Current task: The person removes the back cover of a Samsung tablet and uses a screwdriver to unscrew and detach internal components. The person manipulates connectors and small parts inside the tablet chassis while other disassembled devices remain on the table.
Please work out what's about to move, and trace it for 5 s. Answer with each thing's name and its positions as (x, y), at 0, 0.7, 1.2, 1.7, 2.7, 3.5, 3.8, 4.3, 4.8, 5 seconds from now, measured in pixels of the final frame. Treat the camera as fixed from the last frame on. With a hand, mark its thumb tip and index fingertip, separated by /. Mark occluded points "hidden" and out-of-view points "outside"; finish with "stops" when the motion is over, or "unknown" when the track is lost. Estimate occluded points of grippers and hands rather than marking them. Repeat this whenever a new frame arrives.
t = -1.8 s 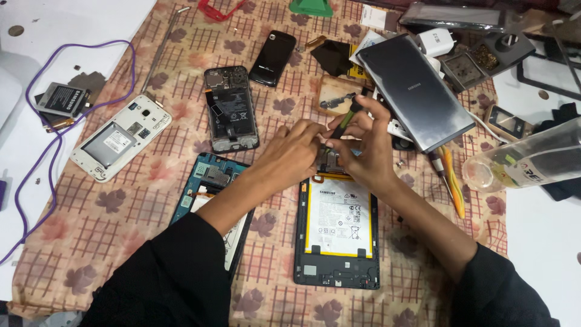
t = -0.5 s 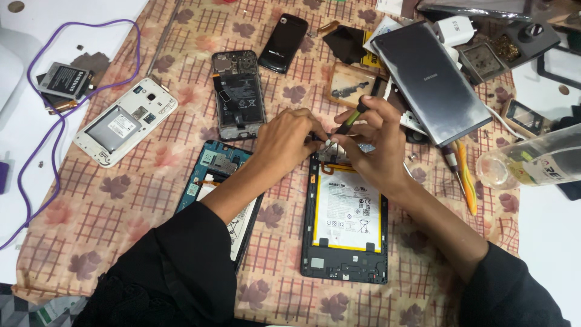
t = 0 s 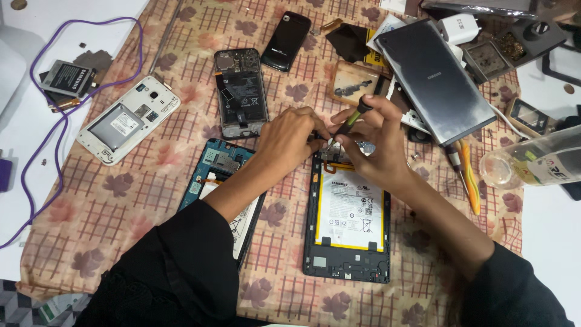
green and black screwdriver: (350, 121) (351, 123) (365, 112) (364, 105) (362, 108) (354, 121) (349, 127) stops
left hand: (320, 146)/(324, 140) (324, 146)/(325, 138) (317, 152)/(316, 147) (321, 149)/(324, 137) (317, 138)/(329, 133) (273, 126)/(279, 123) (280, 127)/(284, 125) (314, 149)/(324, 138) (313, 153)/(321, 137) (316, 154)/(322, 139)
right hand: (342, 135)/(365, 97) (344, 138)/(364, 100) (352, 128)/(381, 91) (354, 123)/(383, 80) (351, 123)/(379, 82) (342, 140)/(371, 97) (336, 143)/(360, 106) (336, 145)/(359, 106) (335, 145)/(359, 108) (335, 146)/(358, 111)

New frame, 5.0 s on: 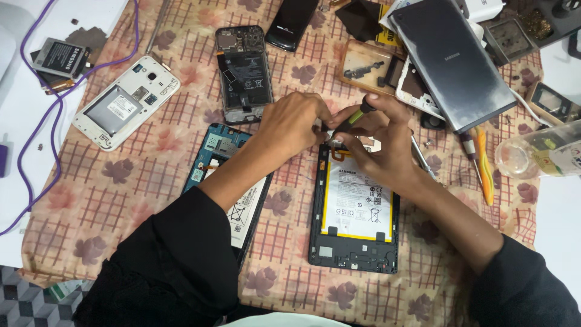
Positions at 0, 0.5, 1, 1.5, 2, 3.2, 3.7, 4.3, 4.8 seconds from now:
green and black screwdriver: (354, 117) (355, 117) (355, 115) (352, 118) (353, 119) (370, 105) (367, 100) stops
right hand: (341, 133)/(368, 96) (341, 133)/(367, 96) (352, 135)/(370, 97) (343, 128)/(368, 97) (347, 137)/(366, 105) (354, 120)/(387, 84) (356, 118)/(383, 78) stops

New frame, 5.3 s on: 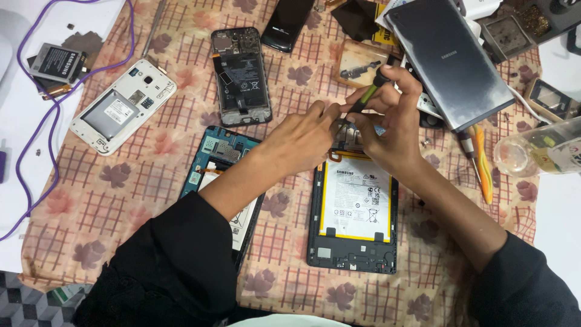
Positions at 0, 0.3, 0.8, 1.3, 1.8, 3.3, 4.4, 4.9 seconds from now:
green and black screwdriver: (367, 94) (367, 94) (367, 94) (363, 97) (367, 93) (383, 108) stops
left hand: (320, 140)/(317, 132) (321, 139)/(318, 130) (327, 139)/(326, 123) (323, 143)/(323, 132) (315, 139)/(334, 119) (310, 125)/(326, 113) (321, 137)/(318, 135) (322, 145)/(333, 129)
right hand: (354, 113)/(383, 71) (354, 113)/(384, 69) (353, 113)/(384, 71) (352, 114)/(382, 71) (353, 114)/(385, 66) (365, 125)/(400, 84) stops

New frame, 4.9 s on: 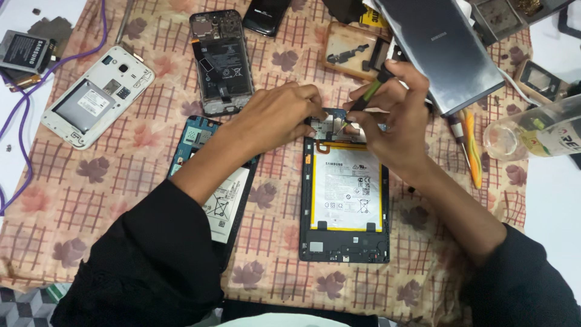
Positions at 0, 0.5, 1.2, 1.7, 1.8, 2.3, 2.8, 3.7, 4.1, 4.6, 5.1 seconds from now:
green and black screwdriver: (369, 93) (342, 102) (341, 105) (334, 111) (336, 110) (338, 114) (385, 88) (429, 85) (423, 86) (406, 88) (410, 87)
left hand: (308, 135)/(320, 118) (310, 132)/(322, 112) (310, 132)/(321, 114) (310, 135)/(324, 121) (310, 135)/(323, 121) (310, 131)/(321, 105) (325, 138)/(336, 117) (336, 162)/(339, 103) (337, 146)/(334, 110) (337, 133)/(333, 109) (339, 147)/(341, 114)
right hand: (354, 110)/(390, 68) (328, 116)/(361, 75) (328, 120)/(355, 80) (337, 126)/(351, 91) (331, 128)/(351, 93) (320, 127)/(348, 93) (354, 102)/(425, 66) (402, 102)/(459, 64) (398, 107)/(453, 67) (387, 107)/(429, 53) (397, 87)/(392, 84)

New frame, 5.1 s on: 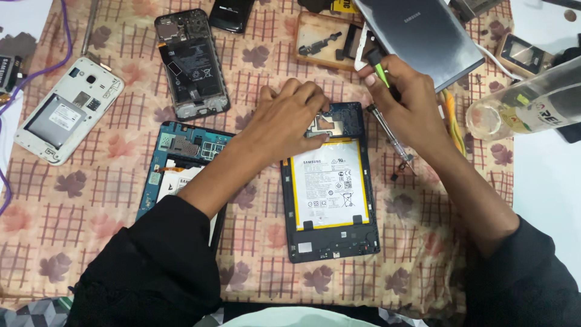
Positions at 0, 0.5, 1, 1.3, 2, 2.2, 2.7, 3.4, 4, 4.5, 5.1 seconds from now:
green and black screwdriver: (382, 77) (381, 82) (357, 108) (348, 119) (364, 95) (368, 85) (364, 86) (314, 92) (304, 95) stops
left hand: (319, 143)/(318, 110) (317, 131)/(321, 120) (298, 156)/(301, 113) (295, 140)/(305, 107) (288, 145)/(304, 85) (290, 142)/(301, 82) (288, 143)/(300, 83) (285, 140)/(298, 80) (280, 135)/(293, 90) (282, 139)/(295, 97) (270, 141)/(293, 116)
right hand: (369, 78)/(364, 76) (365, 82)/(362, 82) (342, 116)/(340, 101) (333, 136)/(333, 121) (360, 110)/(365, 64) (366, 102)/(390, 41) (340, 97)/(400, 62) (300, 111)/(329, 73) (296, 114)/(315, 76) (310, 101)/(324, 65) (299, 104)/(321, 69)

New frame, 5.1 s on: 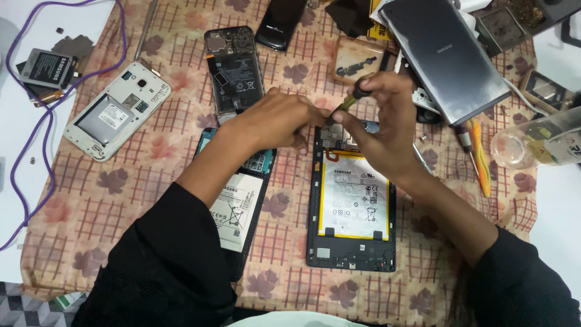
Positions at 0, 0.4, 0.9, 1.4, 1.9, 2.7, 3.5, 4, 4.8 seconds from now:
green and black screwdriver: (346, 104) (341, 106) (339, 106) (342, 107) (343, 108) (368, 99) (423, 142) (416, 152) (403, 88)
left hand: (299, 149)/(323, 127) (301, 142)/(323, 124) (300, 146)/(326, 123) (300, 145)/(326, 122) (303, 146)/(326, 124) (311, 120)/(317, 111) (342, 168)/(342, 117) stops
right hand: (336, 115)/(364, 83) (337, 116)/(358, 87) (338, 118)/(356, 91) (331, 120)/(353, 89) (334, 120)/(361, 91) (362, 101)/(409, 75) (419, 145)/(445, 131) (400, 148)/(398, 142) (402, 80)/(389, 98)

